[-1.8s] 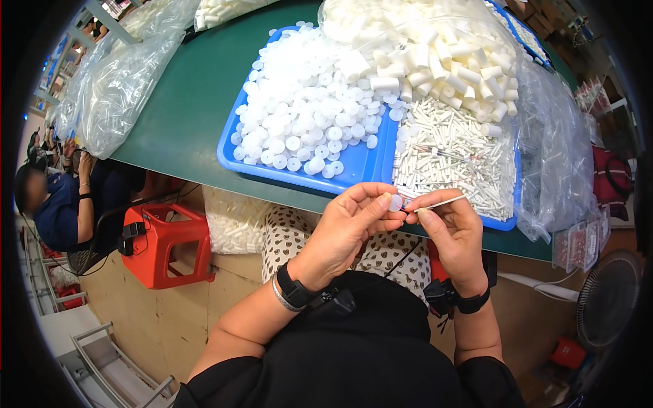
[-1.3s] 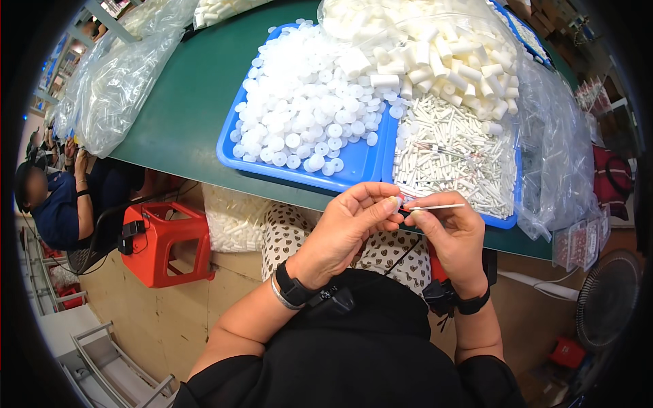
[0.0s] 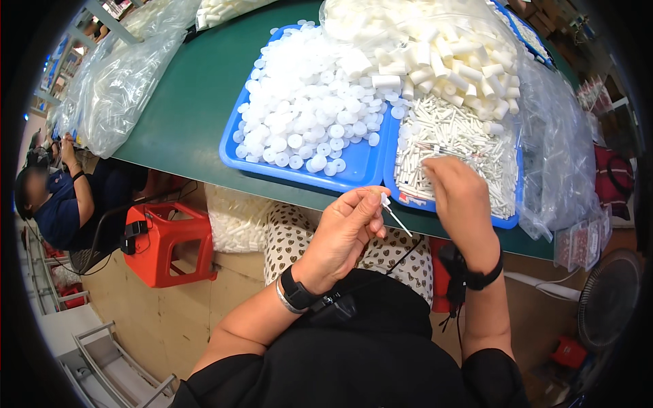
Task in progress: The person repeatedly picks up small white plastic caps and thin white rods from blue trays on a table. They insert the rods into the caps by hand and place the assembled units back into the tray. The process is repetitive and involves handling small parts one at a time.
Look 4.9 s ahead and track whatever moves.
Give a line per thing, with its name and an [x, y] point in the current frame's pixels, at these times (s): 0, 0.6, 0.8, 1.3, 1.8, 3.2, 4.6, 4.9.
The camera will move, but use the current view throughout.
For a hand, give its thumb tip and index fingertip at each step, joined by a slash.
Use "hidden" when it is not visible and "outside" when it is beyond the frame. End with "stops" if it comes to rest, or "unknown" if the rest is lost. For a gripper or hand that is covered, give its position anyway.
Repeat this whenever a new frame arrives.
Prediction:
translucent white round cap: [385, 199] [380, 194] [373, 186] [384, 196] [394, 206] [394, 210] [394, 200] [398, 202]
thin white rod: [399, 221] [398, 211] [396, 201] [398, 201] [404, 214] [410, 234] [420, 214] [418, 225]
short narrow white sleeve: hidden hidden [417, 208] [417, 208] [402, 213] [405, 227] [412, 210] hidden
left hand: [371, 193]/[386, 195] [366, 188]/[379, 183] [360, 184]/[371, 178] unknown
right hand: [433, 176]/[431, 167] [426, 193]/[427, 188] [424, 212]/[424, 207] [423, 214]/[426, 207] [410, 209]/[402, 220] [452, 101]/[455, 104] [408, 221]/[418, 211] [418, 216]/[420, 211]

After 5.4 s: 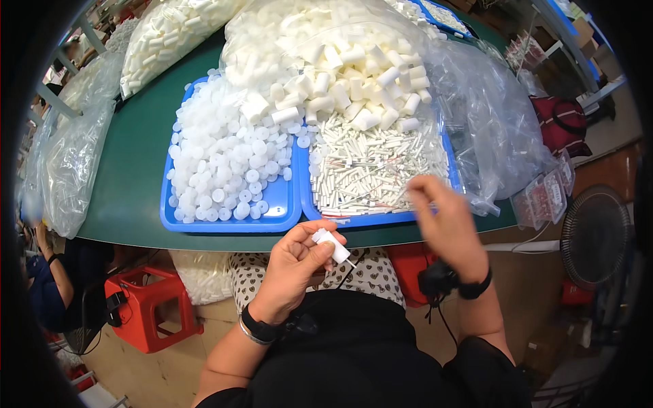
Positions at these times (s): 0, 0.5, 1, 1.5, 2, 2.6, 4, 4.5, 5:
translucent white round cap: [319, 236] [315, 246] [300, 241] hidden hidden hidden hidden hidden hidden
white foam cylinder: [334, 248] [334, 251] [321, 243] [335, 263] [333, 251] [322, 255] hidden hidden hidden
clear plastic tube housing: hidden hidden [356, 247] [344, 263] [340, 252] [328, 258] hidden hidden hidden
left hand: [330, 241]/[333, 226] [330, 241]/[344, 240] [312, 226]/[329, 230] [348, 268]/[349, 233] [314, 237]/[343, 218] [295, 234]/[332, 220] [289, 256]/[309, 256] [298, 227]/[299, 221] [288, 186]/[289, 169]
right hand: [420, 198]/[419, 189] [474, 169]/[479, 163] [358, 258]/[360, 238] [346, 269]/[342, 254] [331, 258]/[333, 243] [319, 260]/[320, 247] [310, 251]/[312, 242] [370, 217]/[366, 209] [383, 193]/[379, 185]

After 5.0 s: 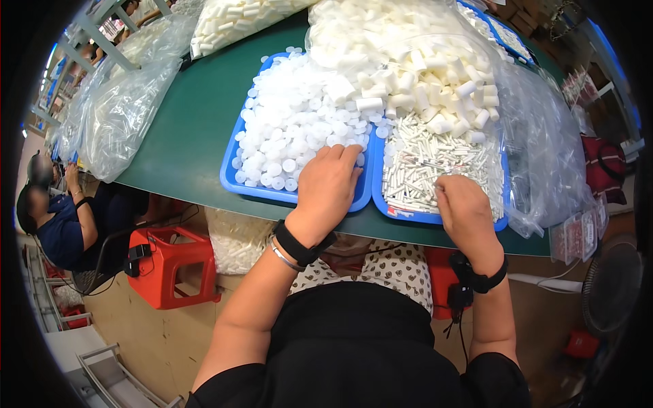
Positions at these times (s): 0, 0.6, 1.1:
left hand: [355, 172]/[359, 156] [381, 213]/[394, 205] [375, 213]/[393, 208]
right hand: [444, 194]/[443, 186] [435, 216]/[427, 205] [423, 222]/[417, 212]

